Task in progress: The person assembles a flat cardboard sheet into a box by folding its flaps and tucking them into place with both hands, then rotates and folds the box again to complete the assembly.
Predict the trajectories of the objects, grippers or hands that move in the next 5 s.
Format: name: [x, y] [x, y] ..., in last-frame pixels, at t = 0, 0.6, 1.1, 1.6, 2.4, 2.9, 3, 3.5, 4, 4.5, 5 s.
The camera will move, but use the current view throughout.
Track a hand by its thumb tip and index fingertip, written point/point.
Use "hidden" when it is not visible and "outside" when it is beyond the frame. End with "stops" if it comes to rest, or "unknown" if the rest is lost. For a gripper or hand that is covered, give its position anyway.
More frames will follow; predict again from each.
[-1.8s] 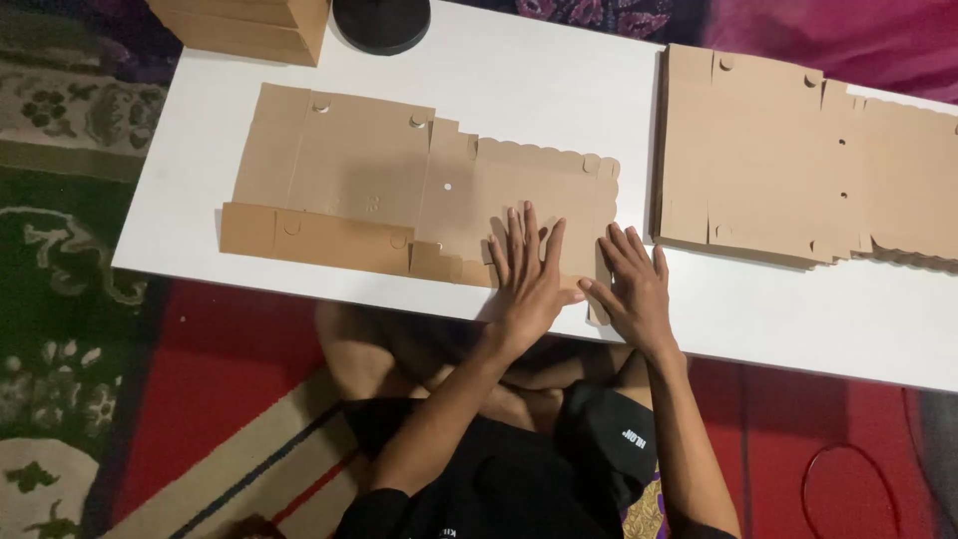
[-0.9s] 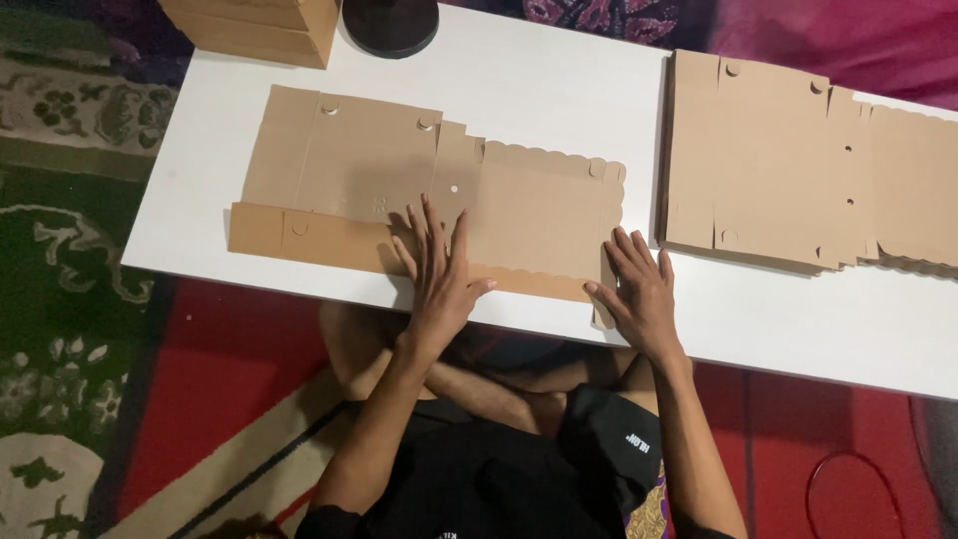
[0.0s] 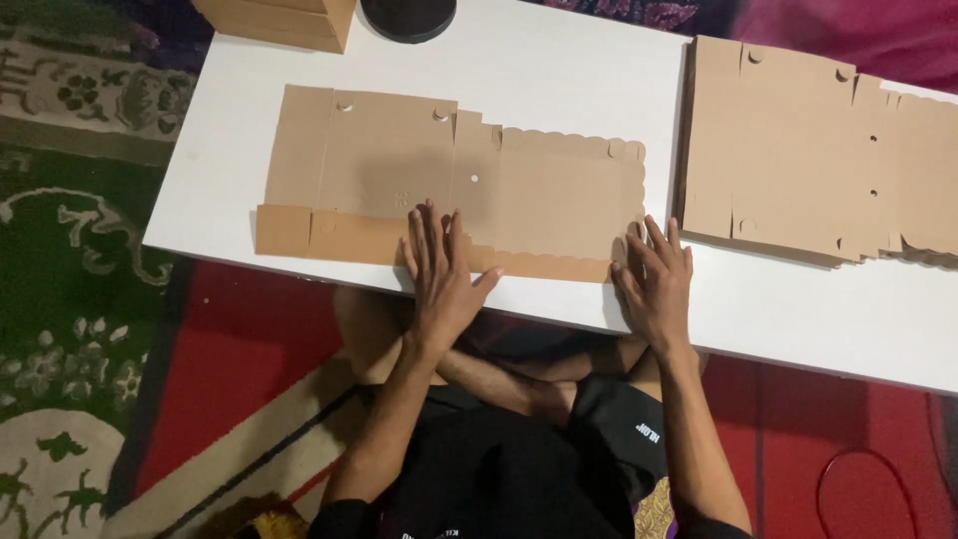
flat brown cardboard box sheet: [452, 186] [461, 197] stops
left hand: [501, 275]/[458, 214] [503, 280]/[461, 217] [482, 279]/[455, 217] [460, 274]/[452, 223] [474, 283]/[450, 223] [505, 284]/[462, 216] [501, 283]/[463, 215] [465, 280]/[449, 218] [487, 280]/[453, 216] [519, 282]/[471, 213] [514, 280]/[473, 216]
right hand: [612, 264]/[626, 233] [494, 265]/[517, 254] [497, 262]/[522, 253] [498, 259]/[521, 251] [499, 264]/[522, 253] [501, 260]/[521, 252] stops

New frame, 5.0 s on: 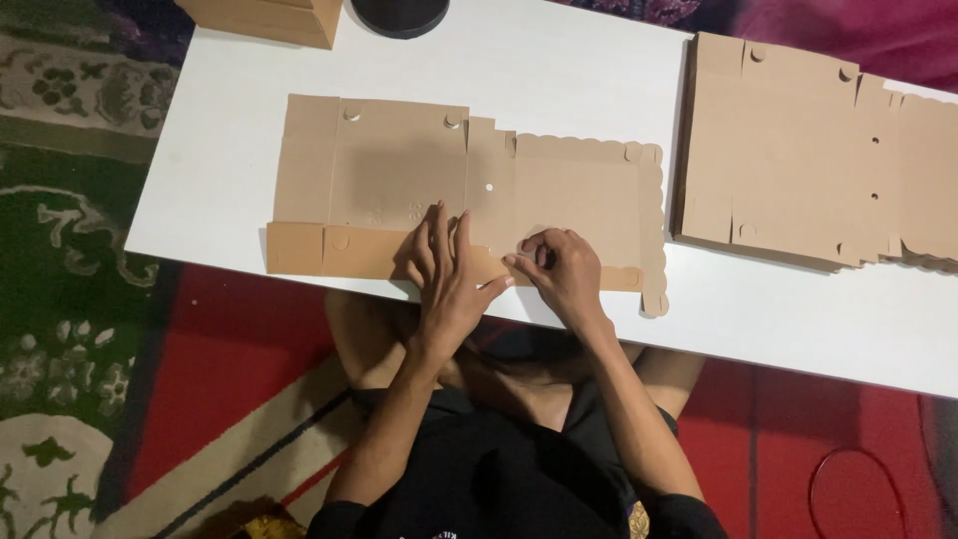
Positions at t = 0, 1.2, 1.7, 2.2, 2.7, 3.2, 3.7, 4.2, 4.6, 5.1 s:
left hand: [512, 281]/[470, 215] [463, 276]/[463, 224] [462, 276]/[448, 231] [462, 275]/[442, 230] [508, 280]/[475, 220] [507, 283]/[454, 211] [472, 278]/[419, 208] [468, 276]/[416, 211] [437, 271]/[369, 214] [367, 266]/[284, 213]
right hand: [506, 261]/[525, 253] [505, 256]/[527, 252] [508, 255]/[526, 249] [508, 255]/[525, 249] [509, 249]/[526, 252] [504, 264]/[527, 252] [503, 261]/[524, 250] [445, 240]/[474, 213] [441, 242]/[470, 196] [443, 240]/[465, 191]

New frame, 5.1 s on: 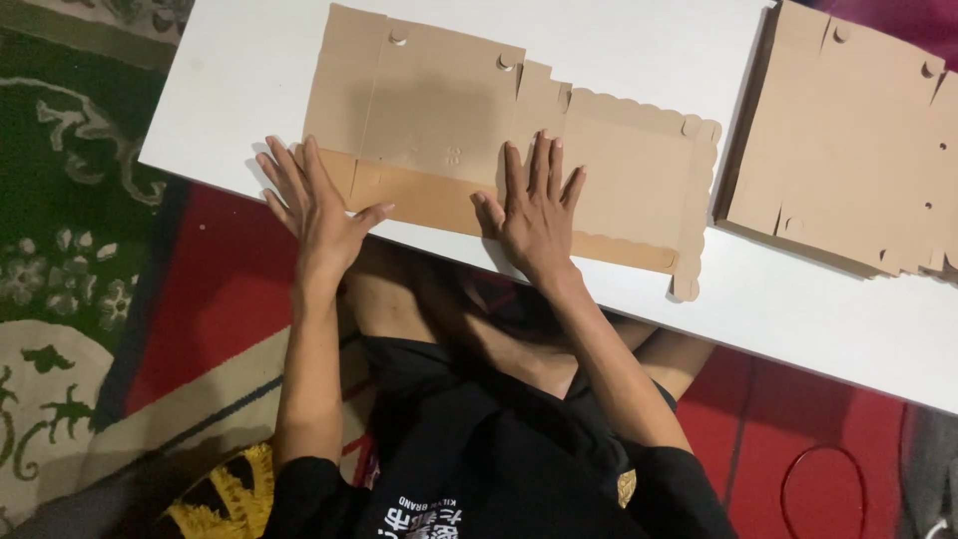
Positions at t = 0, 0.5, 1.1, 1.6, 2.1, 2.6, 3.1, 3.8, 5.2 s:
flat brown cardboard box sheet: [501, 145] [503, 144] [515, 149] [515, 145] [464, 137] [467, 142] [457, 140] [448, 134] [447, 134]
left hand: [393, 210]/[309, 138] [354, 194]/[326, 150] [337, 193]/[311, 156] [455, 222]/[442, 178] [450, 232]/[451, 208] [589, 291]/[601, 285] [609, 286]/[615, 269] [603, 280]/[621, 267] [600, 281]/[620, 264]
right hand: [480, 194]/[510, 143] [481, 191]/[509, 143] [483, 194]/[510, 145] [544, 182]/[553, 154] [684, 308]/[690, 285] [631, 284]/[638, 278] [619, 284]/[630, 278] [630, 286]/[637, 283] [607, 284]/[632, 270]

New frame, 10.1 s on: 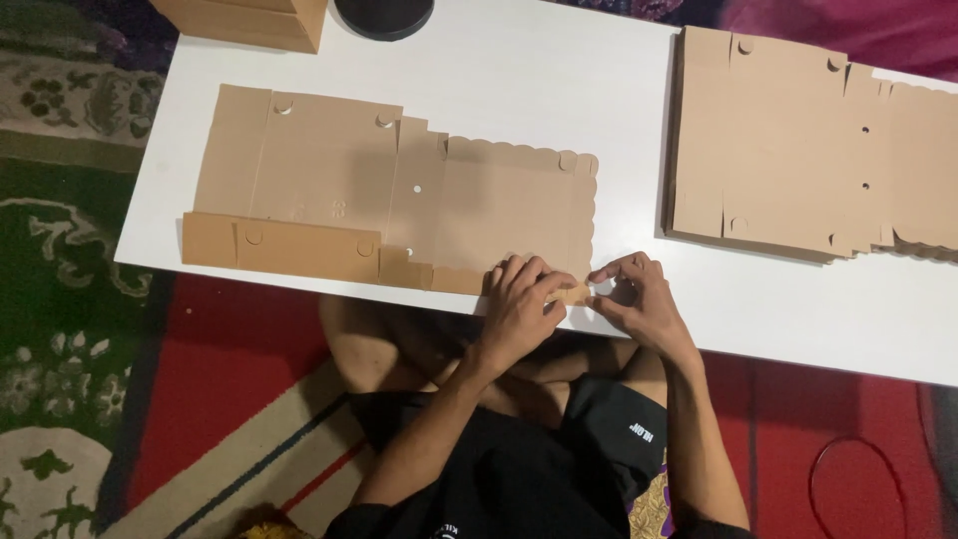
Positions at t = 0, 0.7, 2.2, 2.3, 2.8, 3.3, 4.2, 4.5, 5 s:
left hand: [559, 302]/[573, 284] [563, 301]/[571, 282] [562, 301]/[570, 282] [562, 299]/[571, 282] [560, 299]/[570, 282] [557, 296]/[570, 283] [562, 301]/[569, 282] [562, 302]/[569, 283] [580, 293]/[562, 283]

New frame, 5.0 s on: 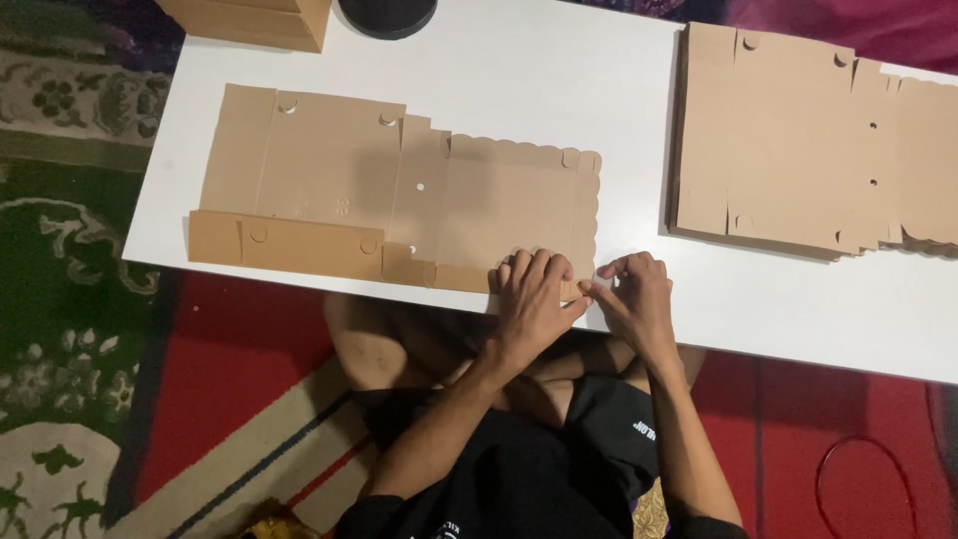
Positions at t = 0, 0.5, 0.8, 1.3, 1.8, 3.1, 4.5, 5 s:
left hand: [585, 290]/[568, 280] [576, 301]/[565, 277] [563, 301]/[565, 280] [588, 291]/[565, 282] [565, 301]/[563, 284] [577, 306]/[568, 288] [581, 307]/[569, 291] [593, 296]/[569, 290]
right hand: [583, 285]/[601, 277] [580, 285]/[603, 281] [581, 285]/[603, 282] [581, 289]/[608, 286] [580, 282]/[614, 259] stops

